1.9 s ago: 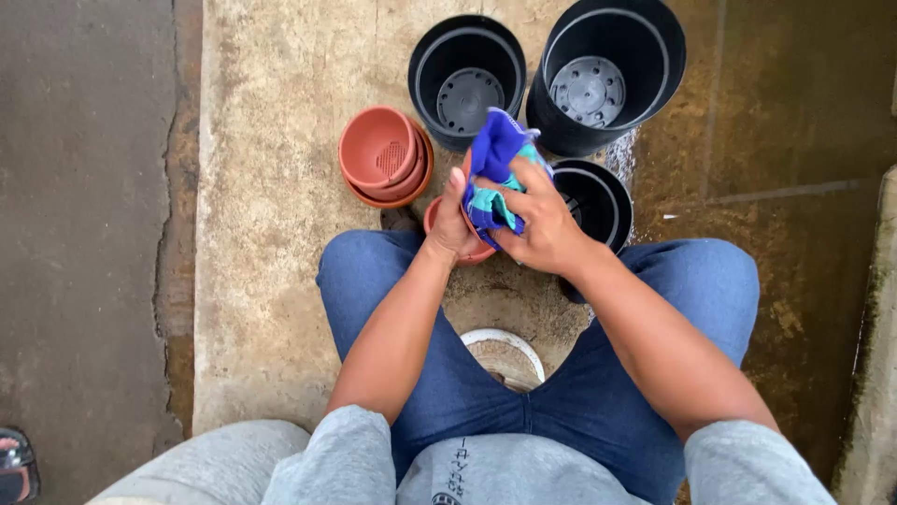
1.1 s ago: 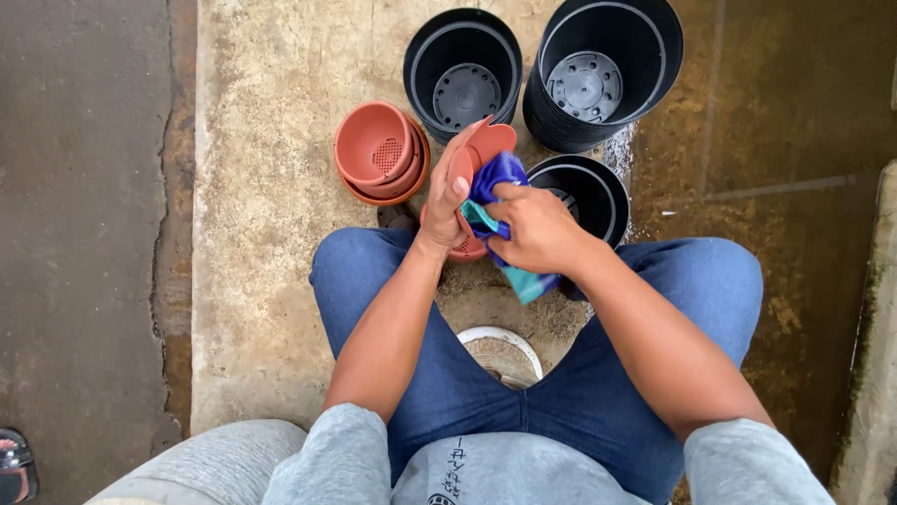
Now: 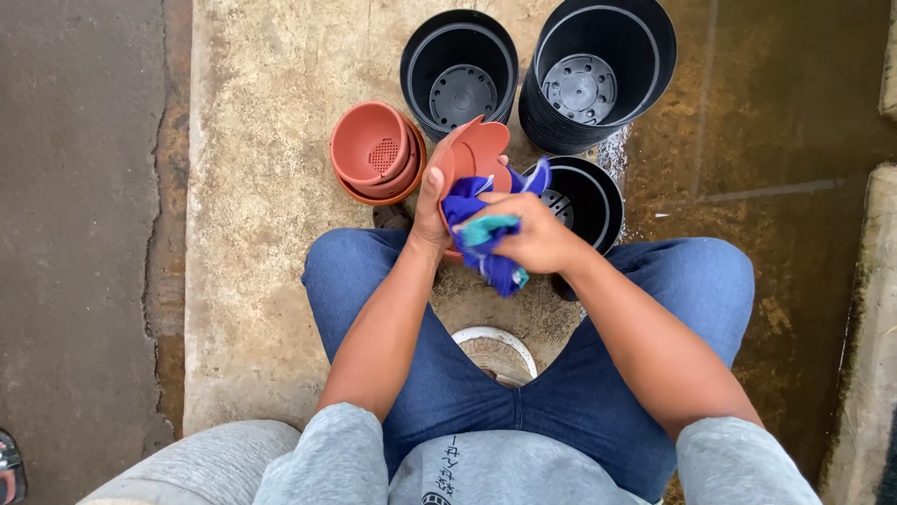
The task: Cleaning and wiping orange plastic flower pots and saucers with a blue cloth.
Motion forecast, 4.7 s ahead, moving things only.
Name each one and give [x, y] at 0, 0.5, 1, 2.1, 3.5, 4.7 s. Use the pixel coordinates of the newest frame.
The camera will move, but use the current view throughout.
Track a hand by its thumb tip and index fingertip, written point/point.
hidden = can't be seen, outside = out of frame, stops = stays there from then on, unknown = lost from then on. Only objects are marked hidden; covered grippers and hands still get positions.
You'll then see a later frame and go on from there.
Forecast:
blue and teal cloth: [488, 229] [518, 213] [530, 235] [515, 194] [510, 173] [491, 251]
orange scalloped saucer: [474, 161] [476, 167] [484, 158] [489, 177] [476, 164] [432, 154]
left hand: [435, 168]/[471, 124] [447, 163]/[455, 107] [431, 157]/[453, 132] [493, 179]/[510, 167] [451, 155]/[475, 148] [398, 152]/[407, 143]
right hand: [485, 250]/[472, 235] [495, 229]/[508, 190] [521, 185]/[531, 176] [528, 134]/[532, 131] [491, 202]/[489, 168] [470, 256]/[469, 254]

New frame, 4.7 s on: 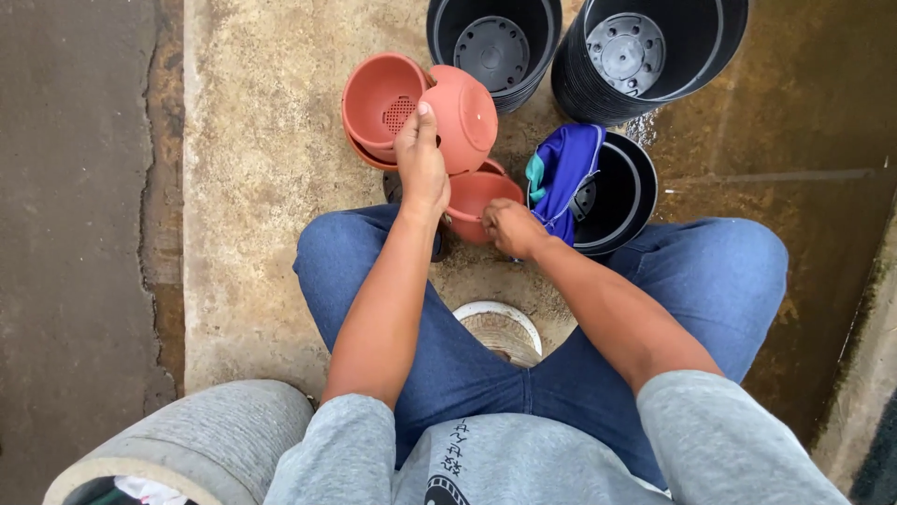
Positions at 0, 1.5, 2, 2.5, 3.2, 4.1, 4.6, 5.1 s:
orange scalloped saucer: [460, 119] [479, 132] [496, 147] [489, 144] [493, 135] [487, 141] [500, 151] [493, 107]
orange pot with colourful label: [481, 206] [556, 121] [564, 152] [560, 143] [561, 137] [555, 142] [548, 144] [555, 96]
left hand: [423, 115]/[433, 104] [457, 107]/[493, 76] [479, 120]/[519, 86] [473, 105]/[519, 93] [467, 110]/[511, 78] [472, 117]/[506, 83] [486, 152]/[497, 98] [482, 134]/[481, 89]
right hand: [487, 230]/[486, 227] [544, 206]/[551, 209] [531, 218]/[526, 217] [525, 220]/[556, 238] [533, 219]/[568, 235] [514, 225]/[553, 244] [532, 208]/[526, 187] [531, 182]/[555, 193]

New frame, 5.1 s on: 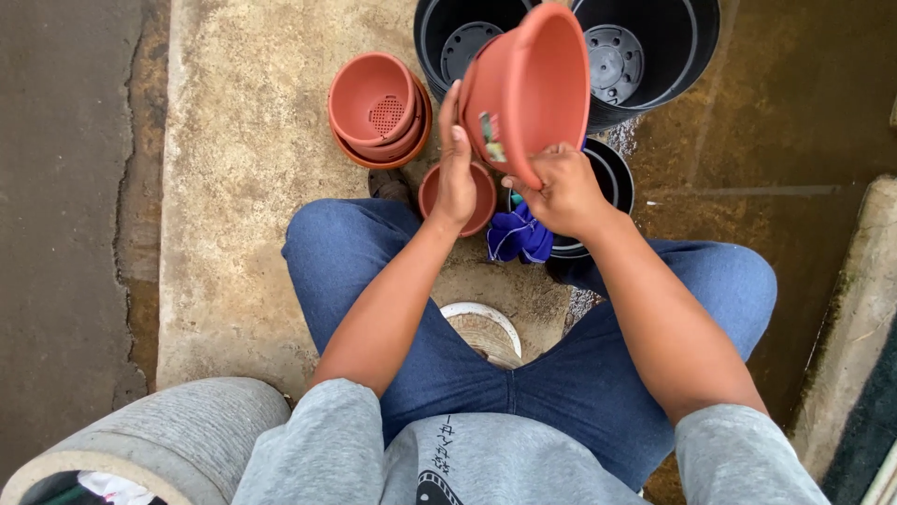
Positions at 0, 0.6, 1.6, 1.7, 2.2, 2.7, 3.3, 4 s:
blue and teal cloth: [519, 234] [519, 234] [519, 234] [519, 234] [519, 234] [526, 207] [612, 365] [577, 306]
orange pot with colourful label: [527, 95] [369, 90] [373, 105] stops
orange pot with white stickers: [458, 196] [458, 196] [467, 191] [469, 187] [471, 170] [471, 177] [494, 199] hidden
left hand: [456, 130]/[457, 86] [343, 140]/[343, 144] [418, 149]/[418, 149] [425, 149]/[421, 149] [474, 203]/[470, 204] [477, 192]/[469, 188] [502, 235]/[505, 237] [464, 194]/[466, 183]
right hand: [505, 181]/[528, 192] [382, 141]/[388, 139] [466, 229]/[466, 225] [466, 228]/[465, 222] [483, 214]/[494, 197] [517, 222]/[522, 204] [583, 139]/[611, 121] [465, 215]/[491, 165]

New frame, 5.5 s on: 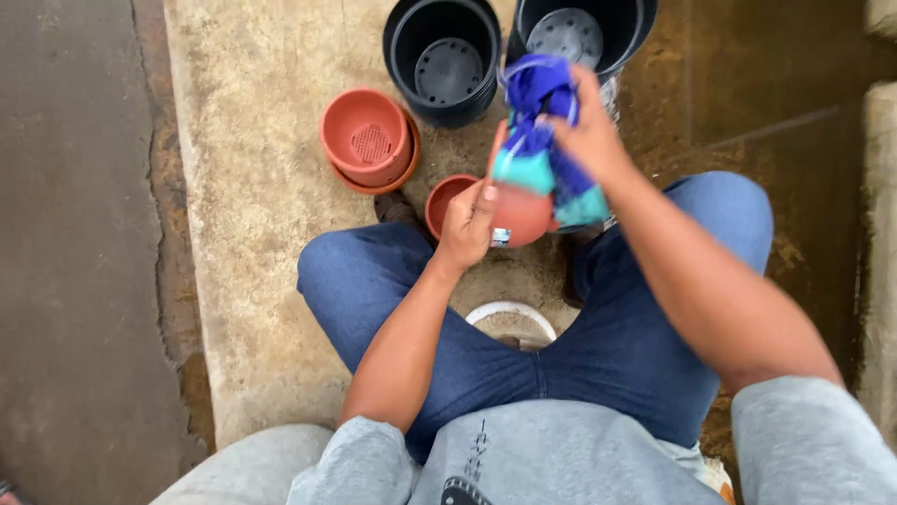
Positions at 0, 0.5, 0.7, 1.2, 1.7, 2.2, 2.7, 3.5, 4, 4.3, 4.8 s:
blue and teal cloth: [547, 140] [563, 128] [487, 185] [539, 140] [505, 161] [488, 159] [504, 161] [538, 159] [520, 132] [537, 131] [540, 120]
orange pot with white stickers: [519, 199] [524, 181] [517, 180] [501, 179] [433, 160] [449, 149] [458, 142] [461, 138] [505, 216] [509, 193] [509, 188]
left hand: [492, 191]/[506, 207] [517, 198]/[517, 218] [437, 160]/[449, 152] [500, 192]/[507, 204] [358, 162]/[389, 145] [392, 156]/[413, 156] [417, 164]/[441, 178] [380, 139]/[409, 124] [462, 161]/[483, 203] [459, 170]/[494, 200] [446, 164]/[471, 205]
right hand: [539, 118]/[558, 63] [497, 156]/[516, 127] [478, 205]/[491, 171] [538, 131]/[545, 114] [510, 177]/[517, 148] [484, 196]/[484, 159] [479, 222]/[473, 206] [551, 146]/[559, 121] [507, 196]/[503, 152] [534, 123]/[530, 108] [540, 119]/[536, 108]

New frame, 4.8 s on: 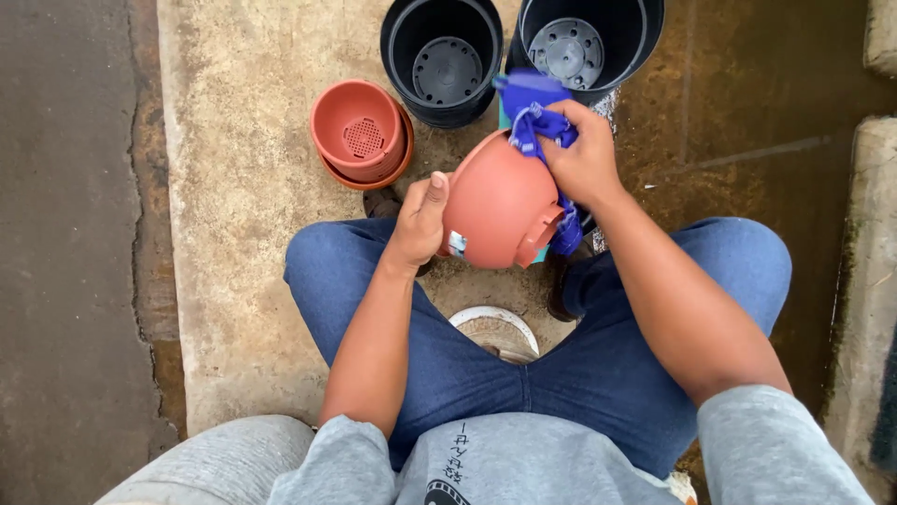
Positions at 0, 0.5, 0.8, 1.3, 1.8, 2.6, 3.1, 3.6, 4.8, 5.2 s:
blue and teal cloth: [537, 133] [524, 139] [584, 155] [569, 111] [486, 112] [495, 138] [536, 146] [572, 187] [543, 150] [554, 141]
orange pot with white stickers: [500, 202] [504, 213] [494, 187] [501, 191] [499, 211] [498, 217] [501, 207] [499, 199] [495, 224] [509, 189]
left hand: [438, 172]/[460, 216] [449, 180]/[470, 211] [406, 158]/[450, 176] [426, 153]/[475, 160] [443, 161]/[475, 202] [458, 164]/[478, 212] [466, 171]/[470, 209] [419, 178]/[434, 215] [468, 173]/[491, 193] [452, 166]/[449, 199]
right hand: [537, 131]/[534, 120] [534, 141]/[532, 121] [580, 154]/[580, 119] [587, 119]/[602, 64] [506, 162]/[497, 137] [498, 173]/[488, 164] [519, 145]/[524, 135] [531, 141]/[515, 125] [502, 198]/[483, 190] [544, 137]/[523, 135]

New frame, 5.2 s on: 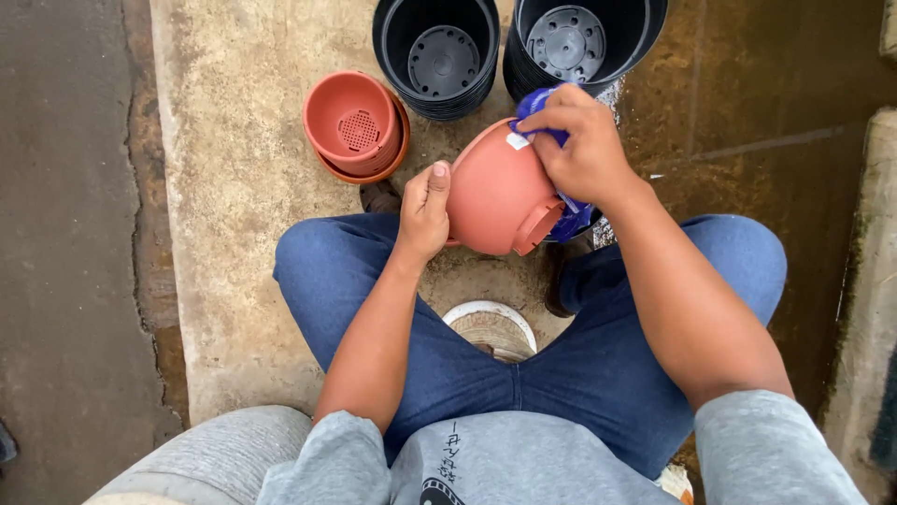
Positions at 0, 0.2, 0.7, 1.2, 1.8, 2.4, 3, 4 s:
blue and teal cloth: [549, 140] [532, 91] [473, 223] [498, 164] [482, 173] [616, 128] [543, 133] [635, 77]
orange pot with white stickers: [502, 189] [502, 196] [420, 118] [467, 140] [452, 132] [434, 137] [443, 139] [471, 132]
left hand: [443, 166]/[441, 199] [445, 172]/[460, 209] [348, 147]/[362, 119] [439, 171]/[446, 190] [417, 149]/[442, 177] [367, 144]/[403, 127] [385, 164]/[405, 192] [413, 163]/[426, 186]
right hand: [539, 135]/[517, 134] [527, 142]/[508, 141] [464, 200]/[467, 186] [482, 156]/[502, 92] [459, 186]/[461, 145] [550, 133]/[566, 81] [572, 77]/[564, 49] [713, 36]/[741, 32]

